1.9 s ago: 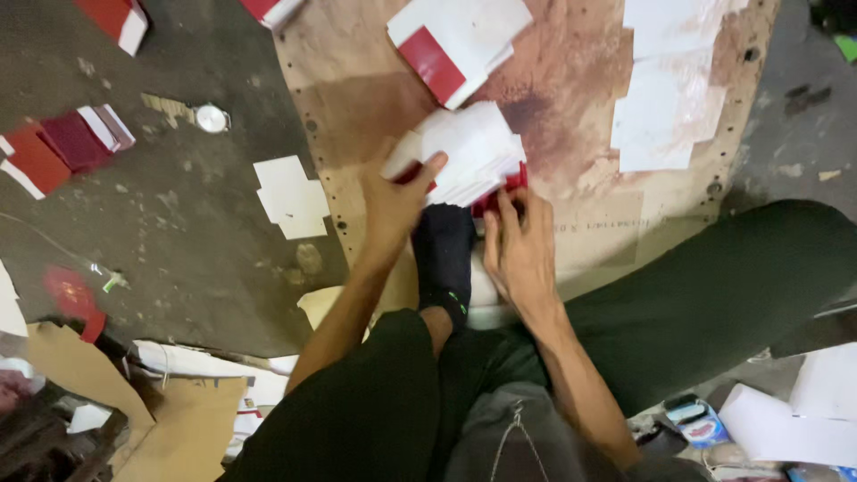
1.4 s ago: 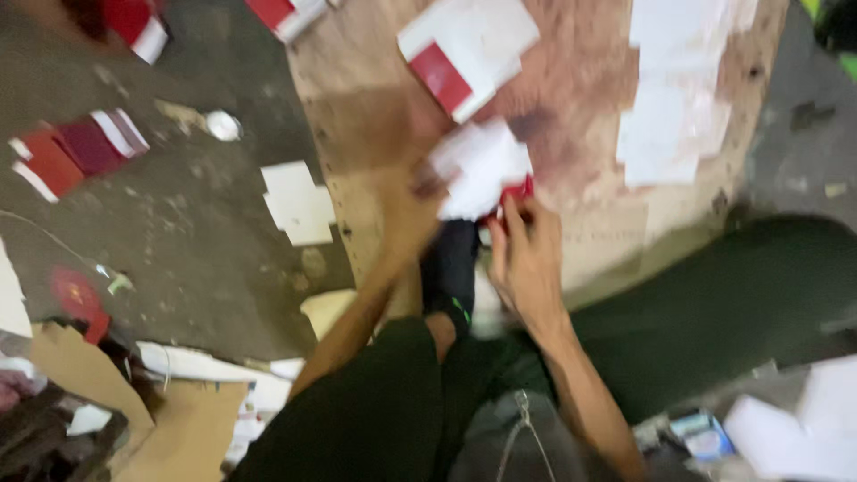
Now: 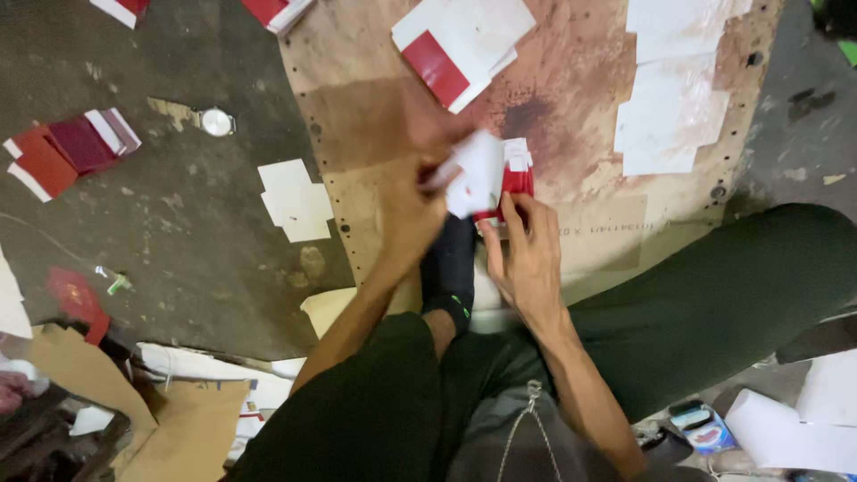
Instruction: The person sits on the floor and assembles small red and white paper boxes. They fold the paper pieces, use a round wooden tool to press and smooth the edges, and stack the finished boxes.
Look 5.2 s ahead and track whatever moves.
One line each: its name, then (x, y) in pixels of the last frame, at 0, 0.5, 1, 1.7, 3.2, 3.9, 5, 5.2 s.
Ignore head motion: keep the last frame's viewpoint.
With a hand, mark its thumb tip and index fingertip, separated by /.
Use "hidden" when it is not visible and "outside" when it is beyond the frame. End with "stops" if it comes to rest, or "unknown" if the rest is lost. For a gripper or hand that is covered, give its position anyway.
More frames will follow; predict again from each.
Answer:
bunch of flat white and red box blanks: (470, 174) (475, 202) (491, 198) (471, 179) hidden hidden hidden hidden
bunch of flat white and red box blanks: (462, 44) (462, 44) (462, 44) (462, 44) (462, 44) (462, 44) (478, 198) (487, 231)
left hand: (458, 184)/(440, 179) (466, 191)/(455, 172) (463, 191)/(452, 186) (457, 191)/(445, 194) (478, 202)/(473, 169) (483, 216)/(473, 152) (454, 203)/(458, 180) (466, 273)/(464, 233)
right hand: (491, 235)/(505, 208) (502, 226)/(513, 205) (514, 219)/(528, 208) (509, 221)/(512, 199) (498, 232)/(498, 206) (518, 82)/(542, 54) (510, 194)/(520, 186) (517, 210)/(529, 214)

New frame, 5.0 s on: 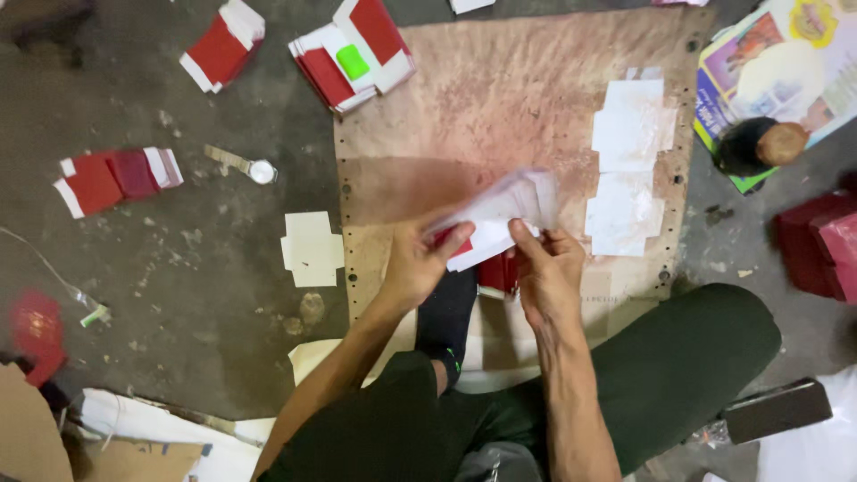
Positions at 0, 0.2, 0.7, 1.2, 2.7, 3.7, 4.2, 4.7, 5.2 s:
bunch of flat white and red box blanks: (493, 221) (499, 241) (496, 263) (452, 234) (448, 218) (462, 242) (454, 269) (460, 258) (455, 247)
left hand: (470, 227)/(474, 211) (483, 276)/(489, 237) (469, 268)/(474, 250) (433, 239)/(435, 219) (445, 236)/(438, 219) (446, 250)/(442, 239) (442, 266)/(440, 256) (446, 251)/(432, 235) (445, 244)/(433, 228)
right hand: (512, 225)/(520, 220) (513, 244)/(522, 248) (507, 266)/(517, 260) (528, 275)/(561, 232) (491, 248)/(492, 233) (493, 274)/(495, 258) (491, 271)/(495, 254) (494, 257)/(501, 238) (487, 254)/(494, 232)

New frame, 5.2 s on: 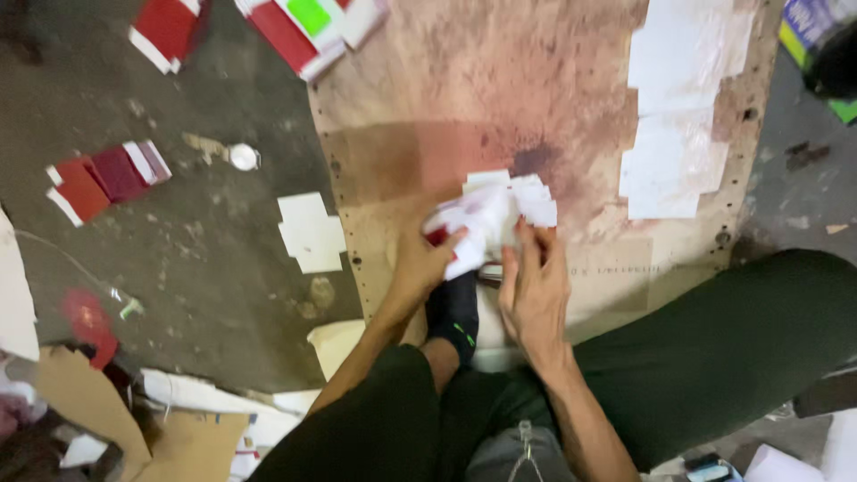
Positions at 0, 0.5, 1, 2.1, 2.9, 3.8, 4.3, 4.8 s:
bunch of flat white and red box blanks: (471, 228) (467, 226) (463, 211) (474, 219) (474, 229) (452, 214) (414, 167) (452, 215)
left hand: (457, 227)/(444, 207) (450, 223)/(435, 199) (456, 213)/(446, 196) (460, 229)/(445, 200) (464, 233)/(446, 214) (434, 207)/(411, 199) (416, 197)/(415, 187) (437, 213)/(429, 195)
right hand: (504, 245)/(512, 219) (501, 245)/(507, 223) (502, 247)/(508, 227) (494, 260)/(503, 232) (490, 240)/(505, 209) (497, 278)/(510, 251) (489, 264)/(502, 237) (486, 259)/(497, 240)

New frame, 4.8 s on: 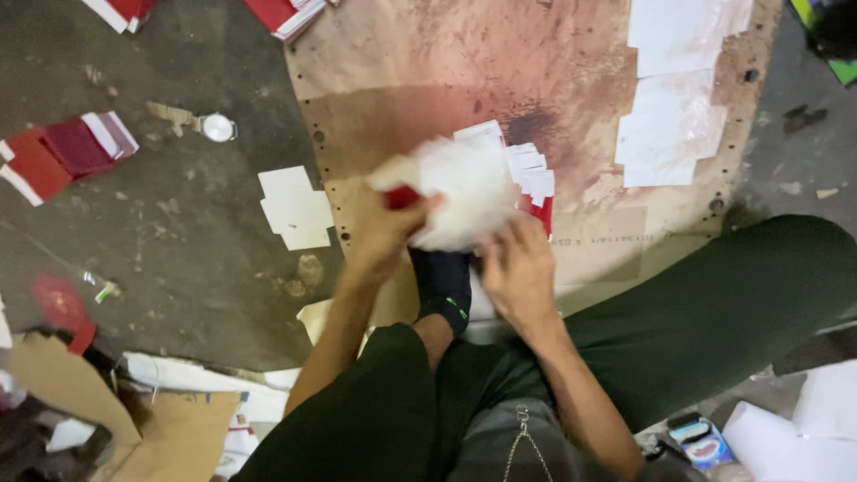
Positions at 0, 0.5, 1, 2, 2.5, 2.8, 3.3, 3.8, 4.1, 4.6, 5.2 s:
bunch of flat white and red box blanks: (453, 191) (439, 149) (444, 162) (473, 204) (466, 195) (460, 198) (491, 196) hidden hidden hidden hidden
stack of folded red paper boxes: (526, 185) (526, 185) (526, 185) (526, 185) (526, 185) (526, 185) (526, 185) (526, 185) (472, 198) (475, 212) (471, 177)
left hand: (437, 189)/(429, 171) (442, 178)/(433, 181) (454, 188)/(436, 187) (459, 192)/(437, 165) (466, 192)/(448, 177) (459, 189)/(453, 174) (491, 207)/(479, 187) (490, 208)/(493, 171) (493, 223)/(488, 166) (483, 238)/(519, 146) (447, 178)/(446, 150)
right hand: (487, 237)/(498, 218) (498, 229)/(505, 205) (495, 236)/(504, 210) (496, 226)/(507, 203) (494, 227)/(504, 204) (493, 231)/(502, 210) (508, 232)/(514, 211) (502, 206)/(499, 163) (536, 144)/(544, 136) (515, 230)/(541, 187) (514, 216)/(543, 150)

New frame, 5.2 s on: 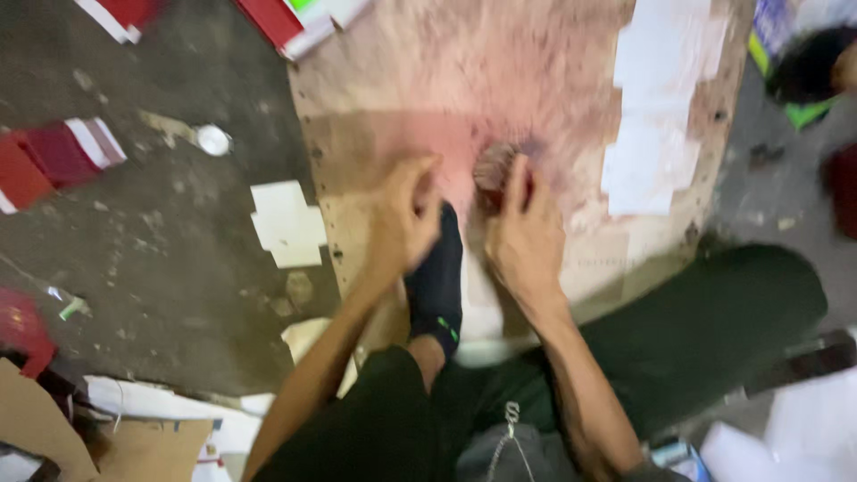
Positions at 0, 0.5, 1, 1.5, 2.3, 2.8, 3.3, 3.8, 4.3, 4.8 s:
stack of folded red paper boxes: (499, 177) (460, 208) (493, 205) (526, 228) (485, 236) (468, 203) (474, 221) (463, 227) (452, 224) (449, 211)
left hand: (439, 177)/(438, 150) (487, 205)/(491, 190) (497, 230)/(495, 160) (508, 237)/(503, 153) (480, 217)/(473, 176) (460, 212)/(459, 155) (471, 205)/(437, 151) (450, 193)/(445, 162) (443, 193)/(443, 175) (452, 191)/(442, 166)
right hand: (507, 214)/(536, 150) (508, 194)/(514, 168) (613, 199)/(563, 149) (573, 254)/(561, 153) (514, 191)/(521, 165) (443, 251)/(500, 154) (515, 242)/(550, 157) (479, 232)/(498, 174) (464, 234)/(476, 191) (472, 222)/(542, 174)

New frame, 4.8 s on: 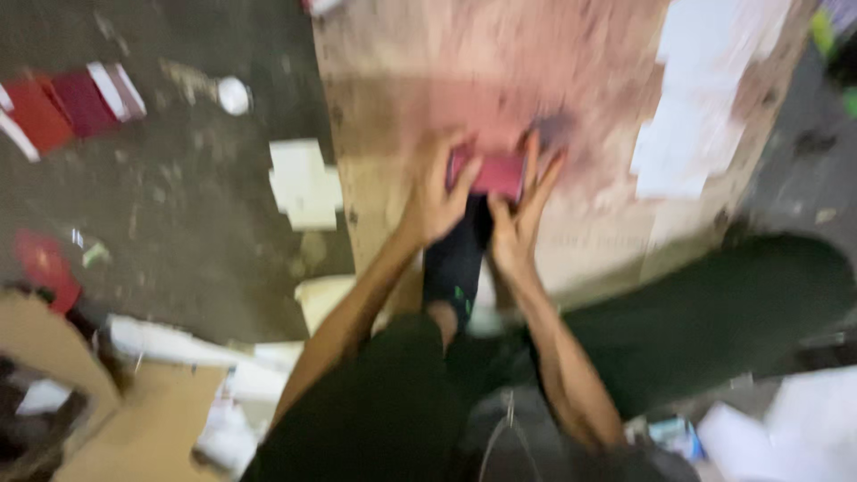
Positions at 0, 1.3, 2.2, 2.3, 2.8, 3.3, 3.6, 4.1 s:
stack of folded red paper boxes: (486, 174) (488, 158) (501, 165) (498, 184) (480, 169) (506, 171) (495, 171) (517, 167)
left hand: (475, 166)/(467, 139) (492, 158)/(475, 130) (497, 177)/(479, 137) (498, 174)/(483, 136) (486, 171)/(488, 159) (486, 188)/(487, 165) (485, 195)/(490, 158) (489, 178)/(492, 148)
right hand: (494, 198)/(573, 153) (496, 214)/(500, 177) (512, 190)/(583, 147) (504, 193)/(570, 153) (493, 216)/(505, 171) (509, 199)/(539, 149) (518, 196)/(557, 134) (523, 165)/(549, 130)

